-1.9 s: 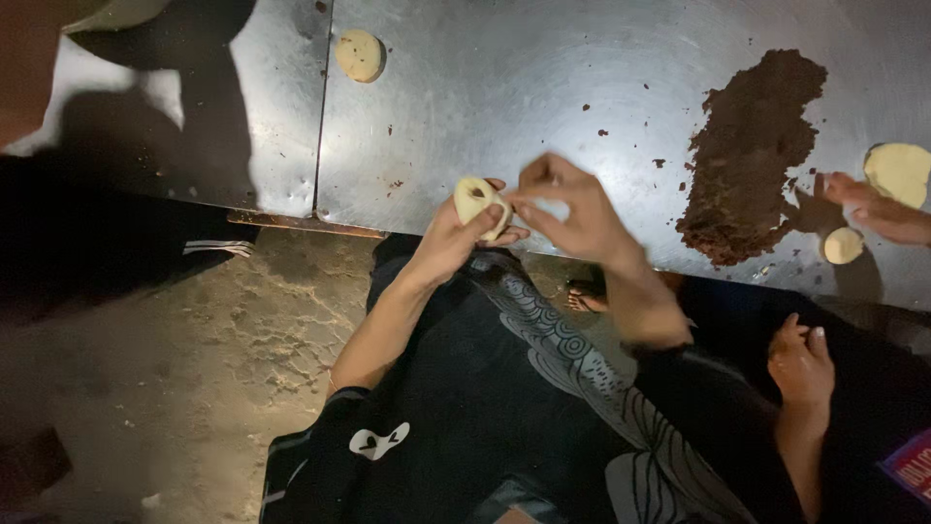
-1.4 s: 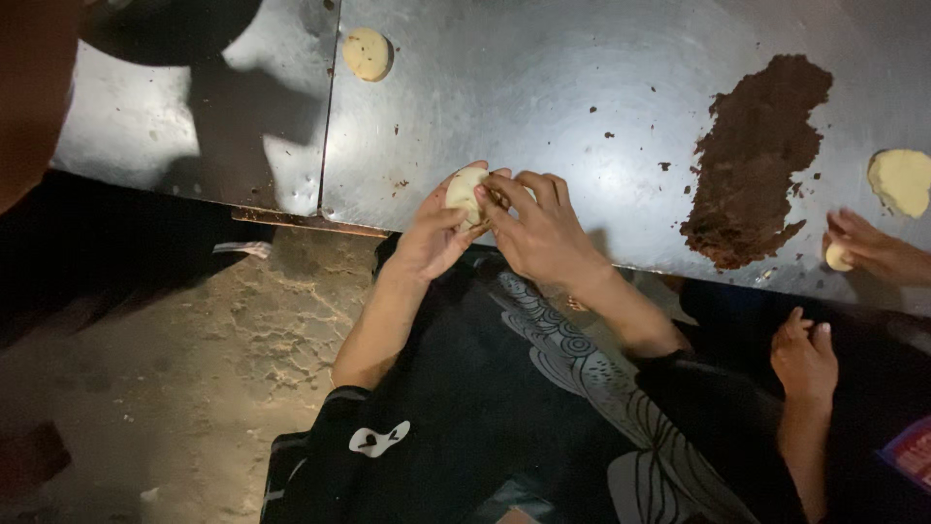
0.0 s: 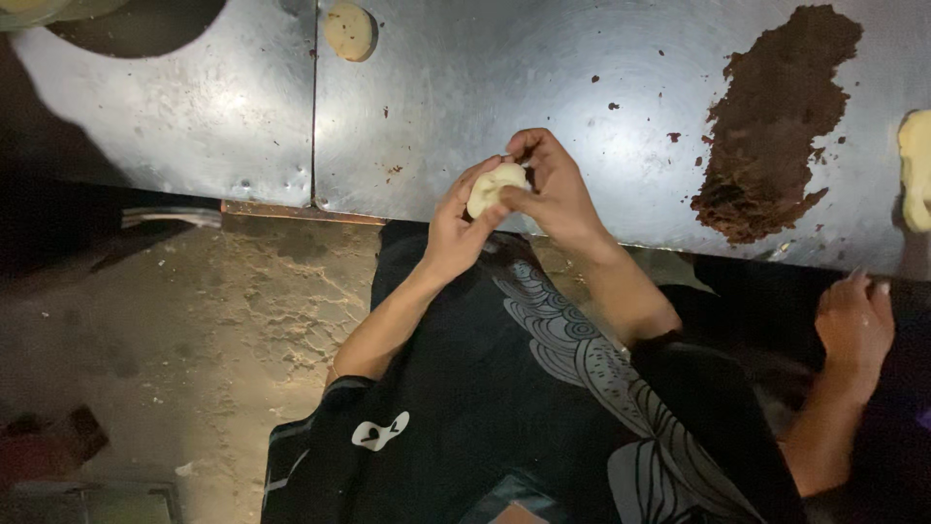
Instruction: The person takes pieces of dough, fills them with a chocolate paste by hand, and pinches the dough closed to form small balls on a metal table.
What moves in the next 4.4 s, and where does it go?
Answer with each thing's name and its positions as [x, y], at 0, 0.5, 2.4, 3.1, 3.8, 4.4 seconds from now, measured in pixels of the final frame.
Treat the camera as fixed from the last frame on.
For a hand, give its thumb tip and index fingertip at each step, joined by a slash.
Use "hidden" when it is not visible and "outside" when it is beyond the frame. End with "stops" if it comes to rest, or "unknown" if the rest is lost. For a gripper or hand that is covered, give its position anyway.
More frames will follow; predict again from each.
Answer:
chocolate-filled dough ball: [496, 189] [488, 186] [599, 200] outside stops
pale dough piece: hidden hidden hidden hidden [529, 97] [559, 145]
left hand: [506, 208]/[496, 158] [481, 185]/[489, 153] [566, 203]/[577, 176] [417, 57]/[327, 5] [520, 80]/[523, 100] [544, 135]/[569, 136]
right hand: [492, 194]/[507, 142] [490, 220]/[498, 189] [701, 126]/[698, 113] unknown

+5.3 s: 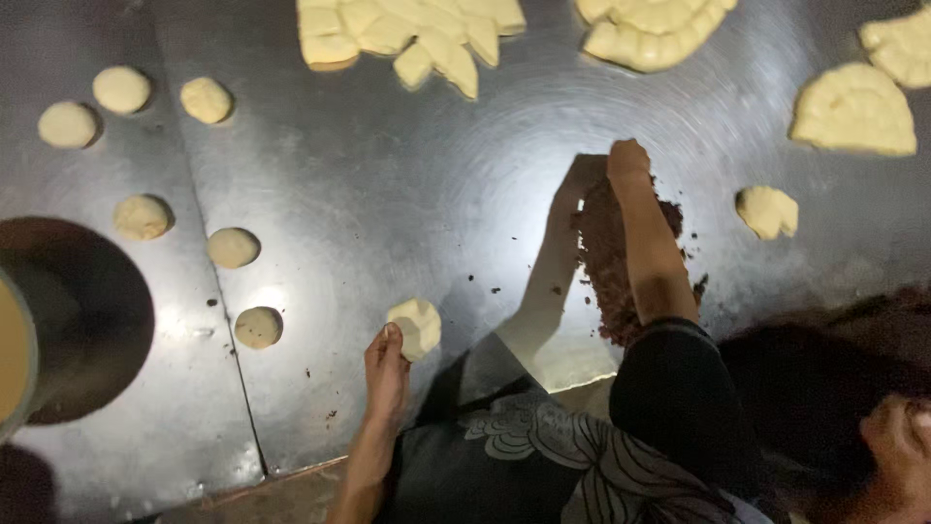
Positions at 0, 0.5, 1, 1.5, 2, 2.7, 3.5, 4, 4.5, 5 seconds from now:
pale dough piece: [413, 327] [381, 314] [385, 320] [390, 321] [360, 316] [384, 331] [367, 312] [370, 326] [385, 325] [372, 323]
lump of chocolate paste: hidden [584, 167] [398, 320] [392, 321] [359, 315] [385, 330] hidden hidden hidden hidden
left hand: [393, 324]/[414, 317] [350, 314]/[375, 298] [381, 323]/[394, 308] [386, 329]/[390, 313] [336, 318]/[355, 307] [380, 333]/[385, 318] [368, 312]/[368, 298] [371, 323]/[379, 305] [381, 327]/[390, 307] [378, 315]/[385, 305]
right hand: [614, 160]/[619, 153] [763, 314]/[759, 299] [404, 339]/[404, 304] [612, 192]/[614, 177] [756, 352]/[743, 341] [567, 286]/[570, 280] [387, 340]/[381, 336] [389, 341]/[386, 320] [403, 317]/[407, 305] [395, 327]/[390, 315]

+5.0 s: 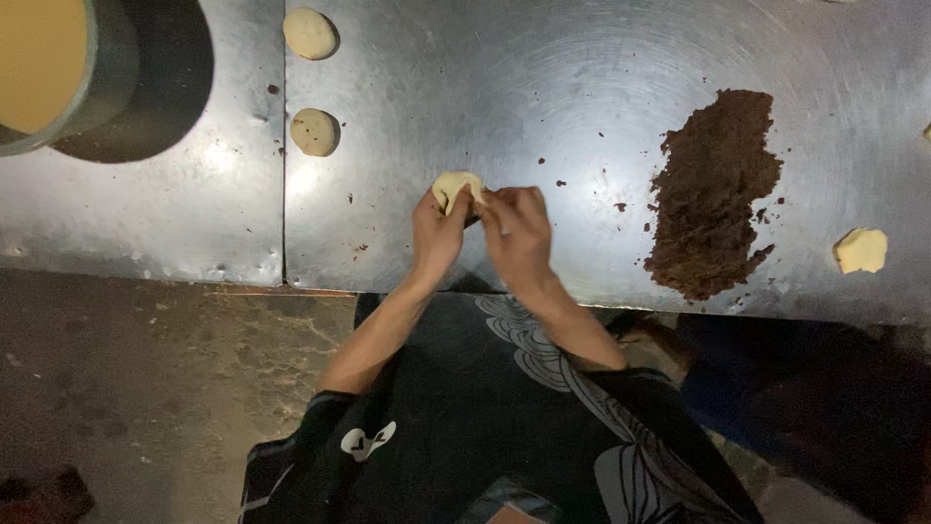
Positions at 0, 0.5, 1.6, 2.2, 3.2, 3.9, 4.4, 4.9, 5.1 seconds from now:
pale dough piece: [458, 192] [464, 204] [446, 214] [446, 215] [451, 220] [481, 222] [497, 219] [511, 216] [523, 145]
left hand: [465, 187]/[471, 180] [477, 210]/[477, 191] [468, 219]/[472, 202] [447, 224]/[449, 193] [456, 220]/[456, 203] [421, 208]/[436, 203] [368, 257]/[347, 235] [391, 248]/[395, 231] [353, 245]/[362, 226]
right hand: [484, 205]/[485, 190] [500, 212]/[497, 180] [483, 246]/[469, 218] [484, 250]/[460, 234] [456, 243]/[466, 232] [466, 244]/[478, 204] [465, 197]/[499, 153] [503, 230]/[520, 197] [505, 160]/[531, 120]

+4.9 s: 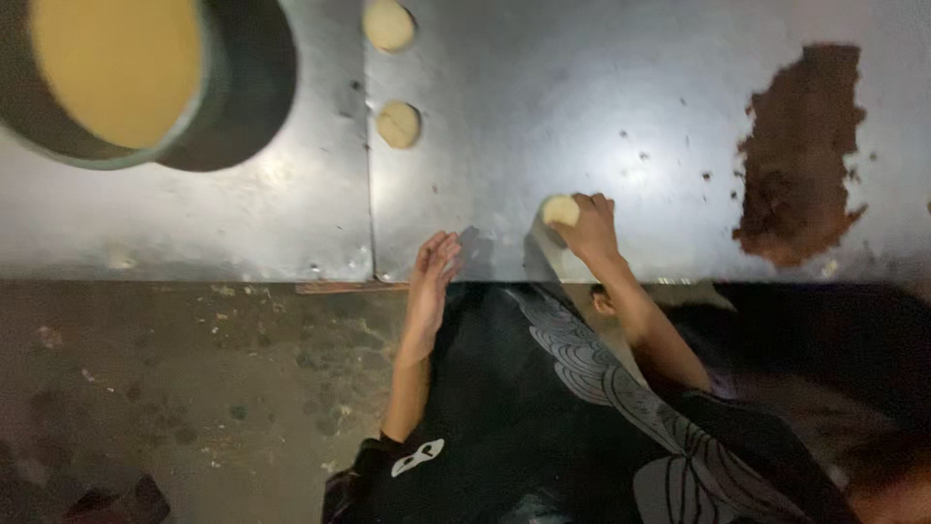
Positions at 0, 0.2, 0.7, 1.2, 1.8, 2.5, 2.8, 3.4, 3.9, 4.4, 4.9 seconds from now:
pale dough piece: [560, 213] [575, 142] outside stops
pale dough piece: hidden outside outside outside [551, 193] [592, 209] [627, 218] [610, 197] [575, 191] [518, 152] [502, 153]
left hand: [439, 249]/[442, 232] [403, 249]/[410, 229] [328, 254]/[326, 243] [331, 248]/[326, 234] [506, 180]/[512, 168] [544, 198]/[530, 201] [529, 184]/[536, 177] [557, 196]/[559, 182] [534, 187]/[538, 178] [483, 162]/[496, 151] [491, 185]/[493, 163]
right hand: [551, 227]/[568, 192] [554, 157]/[582, 112] outside outside [532, 190]/[547, 172] [555, 200]/[543, 194] [606, 183]/[583, 199] [744, 155]/[765, 138] [805, 131]/[813, 125] [516, 187]/[526, 139] [511, 174]/[521, 135]

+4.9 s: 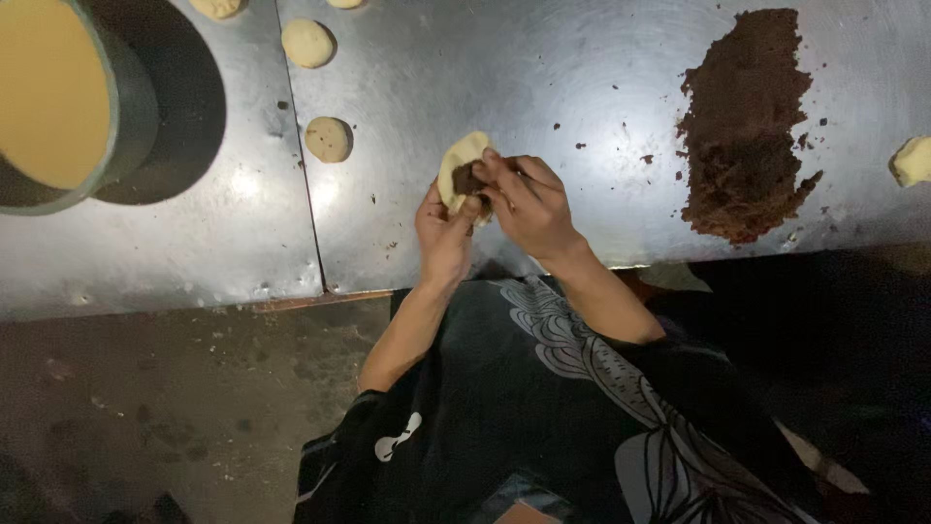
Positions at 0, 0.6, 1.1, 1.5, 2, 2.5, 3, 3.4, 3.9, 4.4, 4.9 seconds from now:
pale dough piece: [465, 173] [478, 169] [481, 182] [462, 184] [497, 190] [474, 193] [465, 202] [485, 207] [477, 218] [458, 204] [460, 208]
left hand: [468, 197]/[467, 173] [478, 175]/[484, 154] [480, 188]/[483, 169] [460, 182]/[469, 171] [475, 202]/[490, 174] [474, 189]/[489, 176] [486, 209]/[471, 168] [500, 206]/[489, 181] [494, 213]/[490, 192] [468, 210]/[473, 172] [454, 197]/[467, 175]
right hand: [486, 183]/[488, 145] [495, 191]/[487, 170] [498, 200]/[501, 195] [491, 219]/[497, 184] [492, 205]/[511, 159] [488, 220]/[488, 199] [489, 232]/[482, 220] [496, 200]/[490, 185] [502, 228]/[487, 223] [483, 212]/[465, 199] [471, 245]/[462, 227]

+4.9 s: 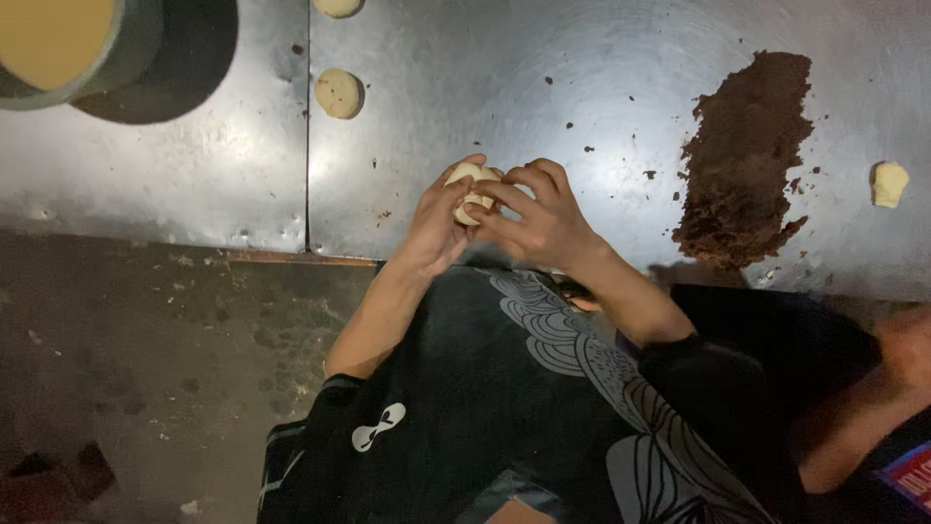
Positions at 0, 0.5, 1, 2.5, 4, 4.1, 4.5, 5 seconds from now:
pale dough piece: [473, 191] [485, 204] [474, 187] [547, 200] [520, 35] stops
pale dough piece: hidden hidden hidden hidden outside outside [496, 126] [486, 158]
left hand: [467, 180]/[482, 160] [469, 215]/[489, 190] [473, 193]/[473, 171] [373, 249]/[359, 238] [385, 154]/[354, 137] [412, 157]/[386, 125] [481, 134]/[484, 108] [484, 148]/[484, 159]
right hand: [479, 230]/[474, 209] [477, 228]/[473, 184] [490, 210]/[488, 198] [556, 203]/[589, 186] outside outside [508, 161]/[524, 126] [508, 148]/[496, 147]

